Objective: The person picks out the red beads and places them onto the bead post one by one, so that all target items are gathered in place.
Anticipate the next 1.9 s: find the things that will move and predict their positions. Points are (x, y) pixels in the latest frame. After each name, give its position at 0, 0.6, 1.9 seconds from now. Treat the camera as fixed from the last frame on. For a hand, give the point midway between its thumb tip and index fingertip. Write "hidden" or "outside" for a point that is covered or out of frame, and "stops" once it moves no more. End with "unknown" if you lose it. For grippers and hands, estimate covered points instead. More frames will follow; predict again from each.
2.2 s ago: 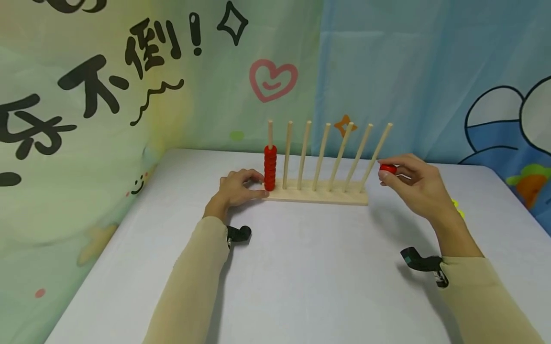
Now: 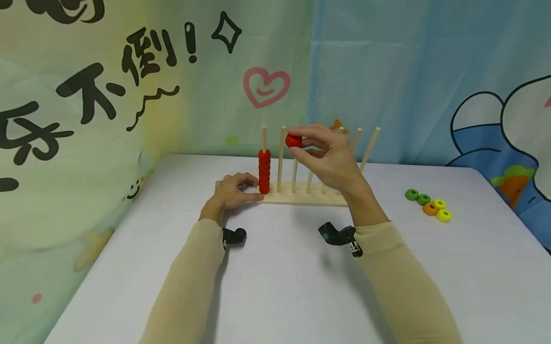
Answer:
red bead: (294, 140) (275, 129) (261, 146)
right hand: (298, 144) (279, 133) (263, 129)

